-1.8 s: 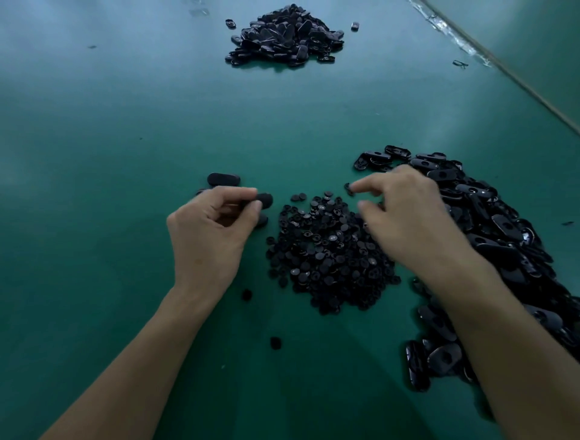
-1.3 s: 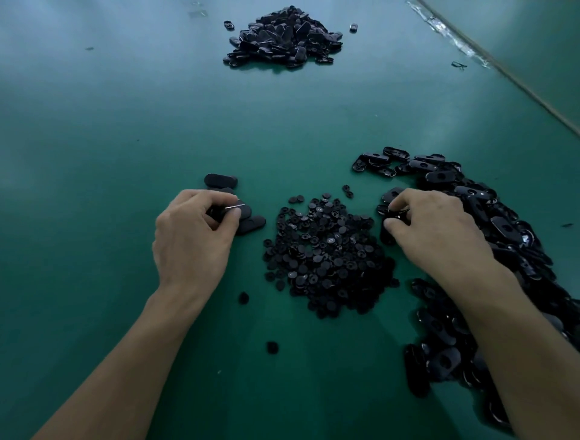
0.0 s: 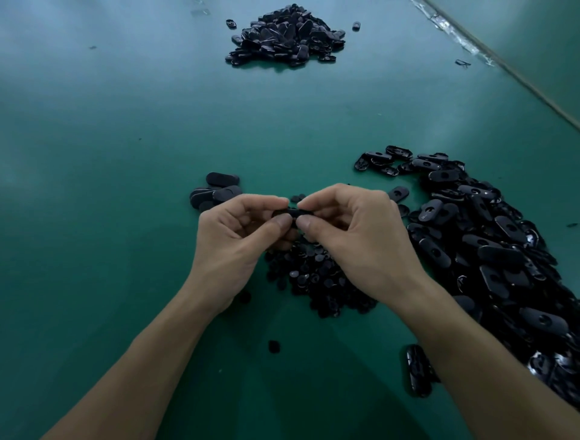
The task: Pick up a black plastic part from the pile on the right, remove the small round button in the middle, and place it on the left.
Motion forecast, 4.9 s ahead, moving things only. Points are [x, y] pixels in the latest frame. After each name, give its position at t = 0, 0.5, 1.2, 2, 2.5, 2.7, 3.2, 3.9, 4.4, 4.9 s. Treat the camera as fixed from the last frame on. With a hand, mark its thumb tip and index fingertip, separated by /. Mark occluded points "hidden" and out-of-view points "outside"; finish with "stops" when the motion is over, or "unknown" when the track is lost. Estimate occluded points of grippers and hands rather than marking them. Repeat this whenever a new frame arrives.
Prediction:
black oval plastic part: [293, 214] [294, 216] [284, 210] [280, 208] [289, 214] [290, 216] [286, 218] [285, 218] [286, 215] [292, 219]
left hand: [287, 218]/[288, 205] [285, 213]/[287, 202] [275, 207]/[273, 197] [272, 204]/[270, 197] [282, 216]/[279, 208] [285, 216]/[280, 210] [293, 229]/[287, 214] [292, 227]/[287, 215] [288, 222]/[282, 205] [294, 228]/[290, 211]
right hand: [298, 218]/[297, 208] [302, 214]/[300, 213] [321, 228]/[320, 226] [327, 212]/[318, 206] [308, 207]/[297, 198] [304, 216]/[291, 207] [303, 217]/[295, 218] [301, 217]/[289, 214] [297, 215]/[292, 193] [300, 222]/[297, 218]

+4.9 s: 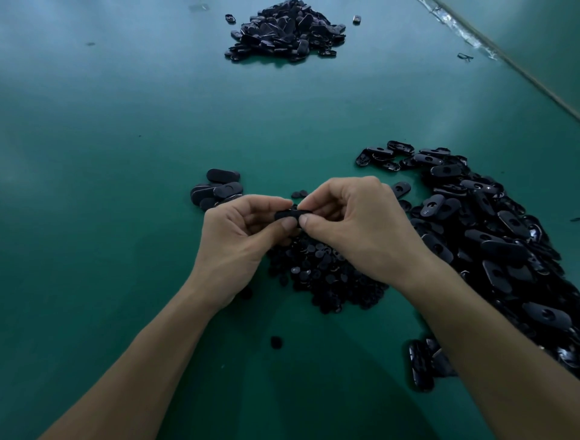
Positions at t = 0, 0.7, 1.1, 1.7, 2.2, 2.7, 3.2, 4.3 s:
black oval plastic part: [293, 215] [292, 213] [246, 203] [232, 202] [229, 205] hidden hidden hidden
black oval plastic part: hidden hidden hidden hidden hidden [374, 166] [297, 198] [285, 205]
left hand: [295, 224]/[291, 207] [289, 219]/[283, 205] [255, 200]/[251, 188] [230, 201]/[232, 188] [242, 200]/[245, 195] [282, 212]/[282, 211] [287, 202]/[281, 190] [278, 204]/[278, 193]
right hand: [301, 218]/[298, 213] [314, 200]/[301, 195] [360, 181]/[350, 155] [366, 176]/[359, 158] [370, 171]/[371, 173] [389, 163]/[380, 159] [299, 199]/[294, 189] [312, 225]/[316, 225]

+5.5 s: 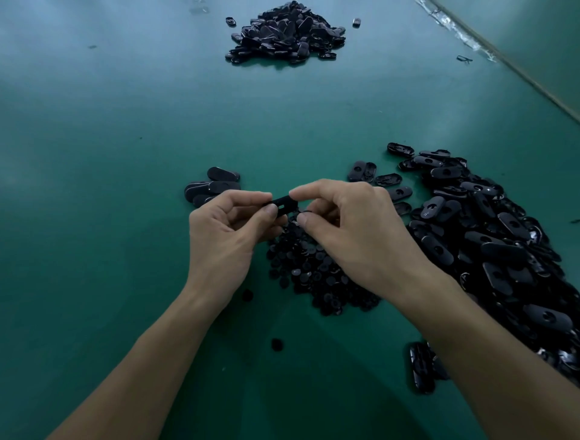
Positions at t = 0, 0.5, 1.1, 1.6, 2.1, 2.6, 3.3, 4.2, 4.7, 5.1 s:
black oval plastic part: [282, 206] [285, 207] [286, 216] [286, 216] [286, 217] [289, 220] [289, 215] [275, 218] [292, 215] [292, 216]
left hand: [273, 208]/[270, 200] [273, 208]/[271, 202] [286, 217]/[282, 208] [285, 218]/[280, 210] [288, 229]/[287, 212] [295, 228]/[297, 211] [293, 224]/[293, 207] [292, 219]/[286, 211] [294, 223]/[289, 209] [295, 224]/[292, 208]
right hand: [301, 210]/[289, 197] [306, 214]/[300, 213] [300, 210]/[283, 213] [298, 209]/[285, 210] [300, 212]/[300, 212] [303, 215]/[303, 212] [302, 213]/[306, 209] [295, 220]/[279, 219] [300, 219]/[291, 209] [299, 218]/[292, 213]

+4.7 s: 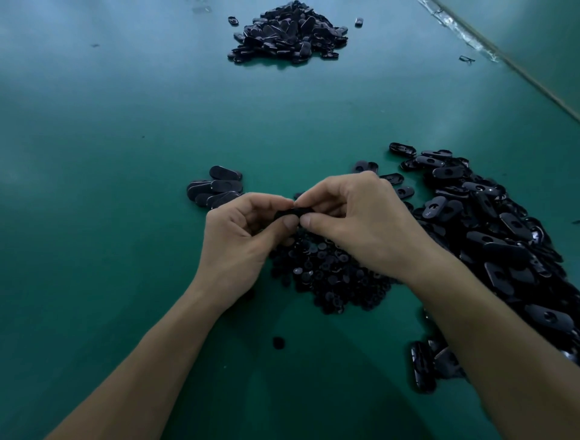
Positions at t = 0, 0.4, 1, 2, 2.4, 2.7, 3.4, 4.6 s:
black oval plastic part: [294, 213] [294, 214] [290, 214] [232, 201] hidden hidden hidden hidden
black oval plastic part: [391, 179] [391, 179] [391, 179] [384, 185] [383, 186] [340, 177] [300, 212] [286, 204]
left hand: [296, 222]/[291, 207] [297, 223]/[294, 207] [285, 217]/[286, 204] [235, 200]/[239, 188] [264, 208]/[268, 204] [291, 205]/[288, 202] [290, 213]/[292, 200] [290, 212]/[289, 186]
right hand: [302, 217]/[293, 207] [301, 217]/[294, 211] [311, 200]/[297, 191] [389, 189]/[380, 172] [390, 187]/[384, 175] [337, 180]/[337, 175] [307, 211]/[307, 205] [319, 229]/[323, 233]

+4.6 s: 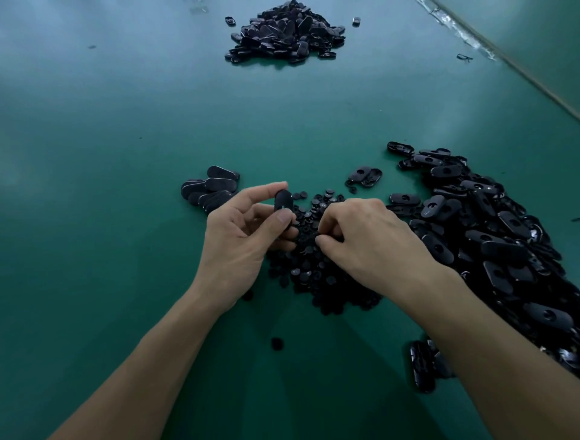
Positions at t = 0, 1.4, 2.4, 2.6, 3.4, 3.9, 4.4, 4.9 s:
black oval plastic part: [284, 205] [291, 215] [287, 218] [286, 218] [287, 220] [296, 216] stops
left hand: [288, 213]/[286, 186] [291, 221]/[288, 208] [292, 223]/[289, 213] [291, 223]/[290, 212] [295, 224]/[287, 218] [297, 225]/[296, 210] stops
right hand: [317, 230]/[321, 234] [308, 217]/[293, 209] [302, 215]/[290, 215] [303, 215]/[291, 214] [300, 214]/[289, 213] [307, 221]/[298, 212] stops

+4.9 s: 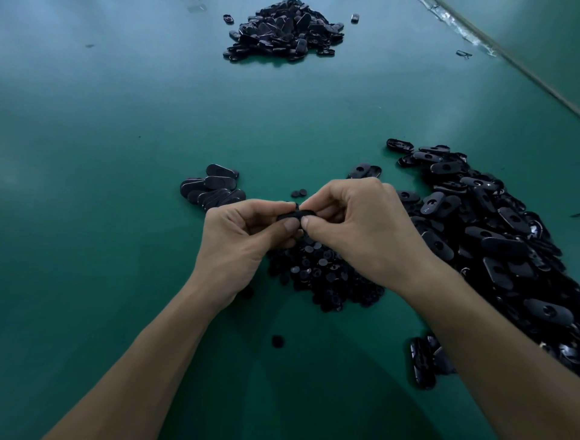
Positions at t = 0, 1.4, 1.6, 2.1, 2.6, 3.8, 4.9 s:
black oval plastic part: [297, 216] [298, 219] [299, 220] [275, 204] [243, 209] hidden hidden
black oval plastic part: [406, 197] [406, 197] [406, 197] [402, 196] [398, 195] [295, 213] [285, 198]
left hand: [297, 225]/[298, 210] [297, 227]/[296, 215] [299, 229]/[296, 220] [273, 207]/[271, 193] [245, 203]/[240, 196] [286, 208]/[286, 201] [276, 204]/[285, 184]
right hand: [305, 218]/[297, 213] [304, 220]/[296, 217] [305, 223]/[298, 222] [337, 193]/[333, 170] [387, 194]/[389, 187] [301, 212]/[303, 202] [324, 223]/[323, 226]

